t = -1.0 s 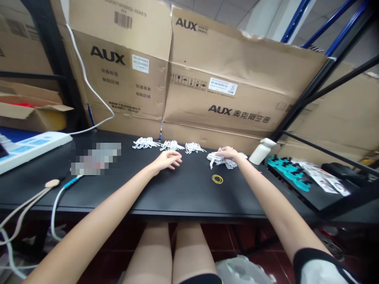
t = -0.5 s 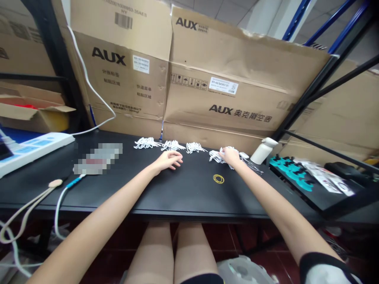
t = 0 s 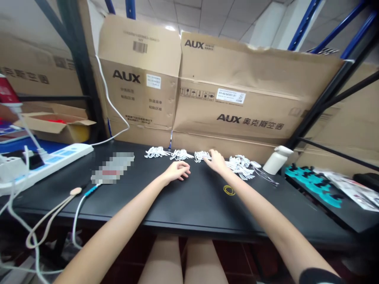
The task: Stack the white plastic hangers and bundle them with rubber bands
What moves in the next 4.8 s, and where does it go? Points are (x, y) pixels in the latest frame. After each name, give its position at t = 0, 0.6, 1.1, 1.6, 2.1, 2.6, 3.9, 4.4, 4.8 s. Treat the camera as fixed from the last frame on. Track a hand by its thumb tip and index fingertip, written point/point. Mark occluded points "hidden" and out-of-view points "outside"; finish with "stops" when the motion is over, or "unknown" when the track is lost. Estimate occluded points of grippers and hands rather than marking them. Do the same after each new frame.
loose bunch of white plastic hangers: (203, 156) (200, 159) (176, 171) (174, 167) (171, 166) (173, 168) (175, 173) stops
aligned stack of white plastic hangers: hidden hidden hidden hidden hidden hidden (161, 152) (169, 162) (168, 162)
left hand: (192, 168)/(190, 169) (190, 166)/(189, 167) (172, 152)/(169, 146) (170, 152)/(171, 148) (159, 150)/(161, 148) (171, 162)/(174, 158) (171, 155)/(167, 152) (178, 163)/(175, 162) (178, 164)/(175, 163)
right hand: (205, 157)/(209, 153) (198, 158)/(201, 156) (170, 169)/(172, 168) (171, 155)/(172, 161) (184, 166)/(185, 168) (179, 170)/(177, 170) (183, 162)/(181, 161) (186, 171)/(184, 172) (196, 169)/(195, 170)

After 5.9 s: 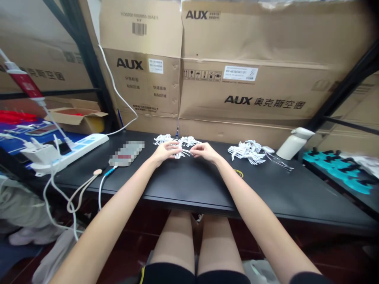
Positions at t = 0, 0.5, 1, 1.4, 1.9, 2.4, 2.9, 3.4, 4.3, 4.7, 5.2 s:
aligned stack of white plastic hangers: (176, 147) (177, 148) (175, 146) (173, 145) (174, 146) (177, 148) (176, 144) (165, 139) (173, 146) (176, 147) (180, 151)
right hand: (190, 153)/(190, 153) (186, 154)/(187, 155) (189, 156)/(188, 156) (204, 154)/(202, 156) (192, 152)/(192, 153) (185, 154)/(185, 155) (185, 147)/(183, 151) (185, 157)/(183, 157) (203, 156)/(202, 155) (193, 154)/(195, 154) (185, 157)/(187, 159)

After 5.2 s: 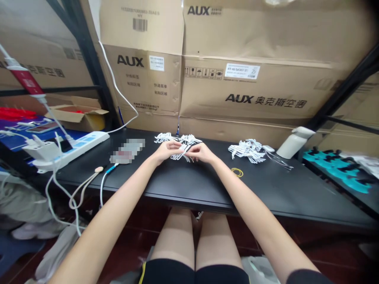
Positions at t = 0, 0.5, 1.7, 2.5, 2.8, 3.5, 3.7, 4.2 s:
aligned stack of white plastic hangers: (181, 149) (181, 148) (178, 150) (164, 141) (165, 142) (172, 145) (171, 145) (169, 142)
left hand: (184, 152)/(182, 146) (183, 150)/(182, 145) (186, 146)/(184, 151) (161, 131)/(166, 139) (164, 134)/(168, 139) (178, 141)/(178, 145) (176, 140)/(176, 144) (175, 138)/(175, 141)
right hand: (186, 155)/(187, 157) (182, 152)/(183, 156) (180, 153)/(179, 157) (179, 157)/(178, 150) (188, 155)/(188, 159) (190, 154)/(189, 155) (197, 153)/(193, 154) (201, 146)/(199, 147)

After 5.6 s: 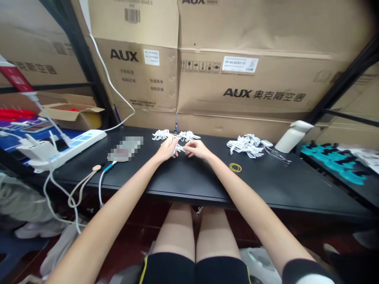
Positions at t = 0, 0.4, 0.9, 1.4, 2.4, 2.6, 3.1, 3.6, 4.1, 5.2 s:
aligned stack of white plastic hangers: (176, 146) (177, 147) (176, 150) (176, 150) (176, 153) (176, 154) (176, 152) (175, 150) stops
left hand: (179, 139)/(179, 140) (180, 141)/(182, 140) (179, 139)/(182, 143) (177, 138)/(181, 145) (183, 145)/(183, 146) (184, 145)/(185, 148) (183, 144)/(184, 145) (181, 141)/(183, 145) stops
right hand: (182, 149)/(184, 150) (180, 149)/(182, 153) (180, 152)/(181, 154) (178, 153)/(179, 156) (181, 153)/(183, 156) (181, 156)/(183, 159) (178, 152)/(178, 157) (175, 151)/(178, 158) (174, 152)/(176, 155) (176, 149)/(177, 157)

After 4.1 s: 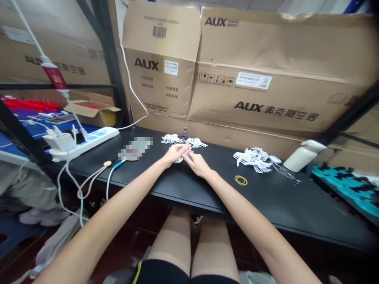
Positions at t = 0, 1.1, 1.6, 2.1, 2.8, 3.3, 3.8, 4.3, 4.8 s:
aligned stack of white plastic hangers: (182, 155) (181, 155) (182, 155) (171, 142) (171, 142) (175, 146) (181, 150) (181, 152) (175, 148)
left hand: (191, 147)/(191, 152) (190, 144)/(190, 151) (192, 147)/(189, 157) (176, 137)/(177, 144) (175, 135)/(175, 142) (183, 141)/(181, 149) (186, 144)/(183, 152) (187, 143)/(186, 152) unknown
right hand: (183, 156)/(183, 160) (184, 154)/(184, 162) (185, 154)/(185, 163) (192, 148)/(190, 154) (201, 157)/(201, 160) (200, 152)/(200, 154) (193, 155)/(191, 157) (191, 154)/(191, 156) (191, 152)/(190, 155)

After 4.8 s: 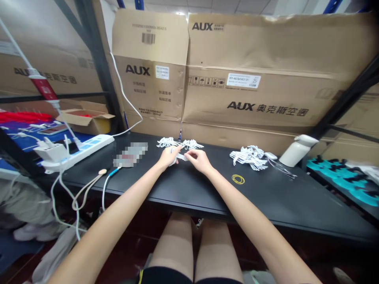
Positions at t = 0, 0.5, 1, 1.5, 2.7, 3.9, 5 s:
aligned stack of white plastic hangers: (171, 152) (165, 148) (169, 150) (172, 153) (167, 147) (174, 150) (178, 157)
right hand: (186, 155)/(186, 158) (181, 163)/(178, 159) (192, 160)/(190, 160) (192, 160)/(191, 162) (197, 144)/(198, 148) (186, 155)/(186, 157) (182, 159)/(181, 165)

